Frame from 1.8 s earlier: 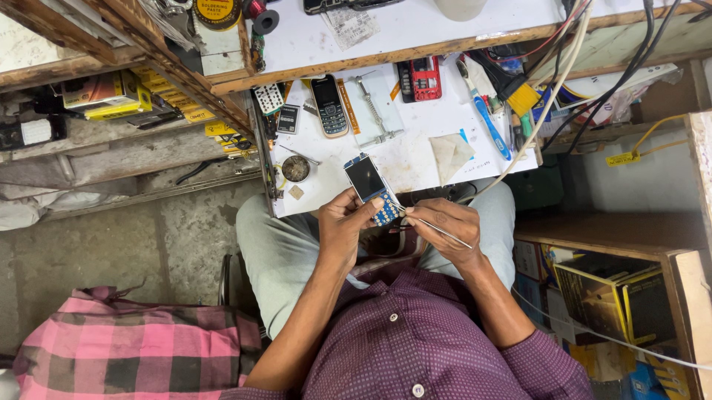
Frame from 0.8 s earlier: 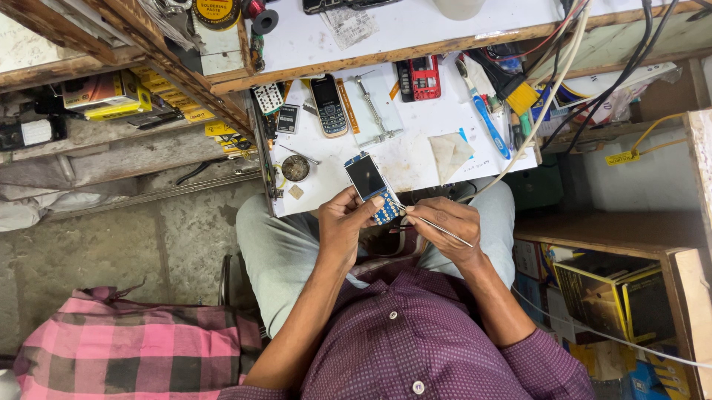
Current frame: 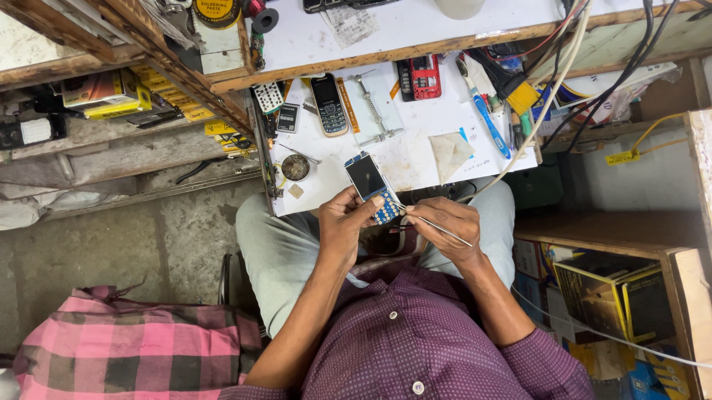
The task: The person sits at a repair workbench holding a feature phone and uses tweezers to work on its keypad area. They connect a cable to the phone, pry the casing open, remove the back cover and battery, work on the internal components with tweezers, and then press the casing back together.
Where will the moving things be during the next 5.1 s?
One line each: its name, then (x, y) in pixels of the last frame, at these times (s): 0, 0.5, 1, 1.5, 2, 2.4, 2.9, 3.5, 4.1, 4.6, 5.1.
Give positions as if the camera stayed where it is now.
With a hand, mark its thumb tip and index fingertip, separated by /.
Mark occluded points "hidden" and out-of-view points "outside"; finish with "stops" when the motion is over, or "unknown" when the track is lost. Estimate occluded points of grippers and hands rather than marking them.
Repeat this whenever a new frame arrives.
opened feature phone with blue circuit board: (372, 189) (372, 189) (372, 189) (374, 190) (366, 182) (362, 176) (359, 179) (366, 183) stops
metal tweezers: (435, 226) (435, 226) (435, 226) (436, 228) (461, 193) (467, 135) (475, 136) (462, 122) (478, 173) (459, 190) (443, 207)
left hand: (380, 199)/(378, 193) (380, 200)/(378, 194) (380, 200)/(378, 193) (381, 200)/(379, 191) (371, 191)/(370, 182) (368, 185)/(366, 181) (366, 188)/(364, 184) (373, 193)/(371, 186) stops
right hand: (409, 216)/(411, 206) (409, 217)/(411, 207) (409, 216)/(412, 207) (409, 218)/(412, 209) (442, 187)/(445, 182) (448, 137)/(451, 148) (454, 137)/(458, 146) (442, 127)/(467, 146) (449, 178)/(448, 172) (430, 194)/(430, 183) (413, 207)/(416, 195)

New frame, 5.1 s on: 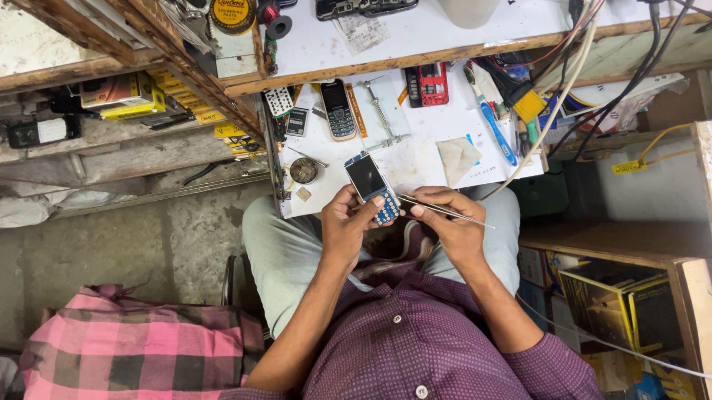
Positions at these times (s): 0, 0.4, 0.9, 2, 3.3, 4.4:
metal tweezers: (446, 211) (442, 222) (442, 222) (441, 231) stops
right hand: (416, 210)/(419, 198) (407, 218)/(409, 208) stops

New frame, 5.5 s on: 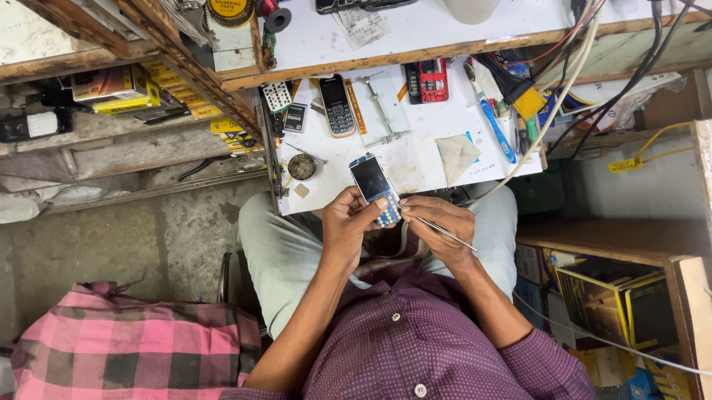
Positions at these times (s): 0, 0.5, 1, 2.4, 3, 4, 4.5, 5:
opened feature phone with blue circuit board: (375, 190) (376, 190) (376, 190) (373, 188) (379, 191) (425, 220) (434, 245) (425, 243)
metal tweezers: (439, 229) (439, 228) (439, 228) (481, 157) (446, 133) stops
left hand: (381, 200)/(378, 196) (383, 199)/(378, 199) (383, 200)/(380, 195) (379, 198)/(376, 191) (386, 202)/(382, 196) (427, 235)/(424, 222) (409, 248)/(432, 236) (400, 236)/(403, 207)
right hand: (406, 215)/(406, 208) (406, 214)/(406, 207) (407, 214)/(406, 207) (455, 164)/(463, 157) (474, 147)/(472, 138) (448, 181)/(445, 155) (449, 220)/(430, 210) (431, 243)/(430, 205)

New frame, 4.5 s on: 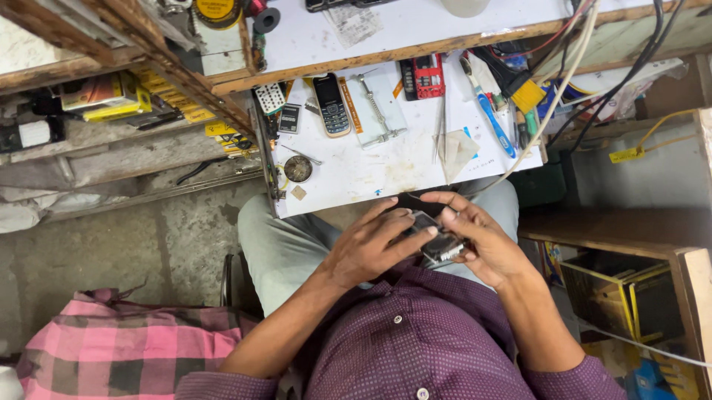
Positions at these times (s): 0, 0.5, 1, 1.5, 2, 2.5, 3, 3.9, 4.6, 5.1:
opened feature phone with blue circuit board: (432, 238) (422, 236) (410, 235) stops
left hand: (406, 241)/(430, 229) (397, 229)/(399, 201) (410, 237)/(409, 218) (406, 238)/(408, 217) (399, 224)/(407, 214) stops
right hand: (446, 212)/(426, 203) (429, 236)/(427, 198) (418, 249)/(422, 221) (413, 253)/(420, 220) (415, 250)/(422, 218) stops

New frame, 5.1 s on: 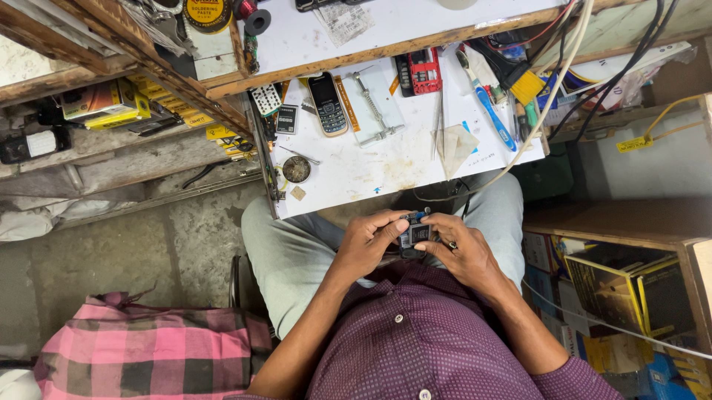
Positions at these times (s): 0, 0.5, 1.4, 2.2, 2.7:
opened feature phone with blue circuit board: (415, 234) (414, 236) (404, 241) (406, 252) (422, 219)
left hand: (405, 223)/(413, 214) (405, 224)/(408, 210) (400, 226)/(400, 209) (402, 229)/(411, 234) (405, 244)/(410, 238)
right hand: (421, 248)/(427, 219) (420, 250)/(425, 217) (429, 238)/(422, 219) (422, 247)/(416, 237) (426, 233)/(424, 221)

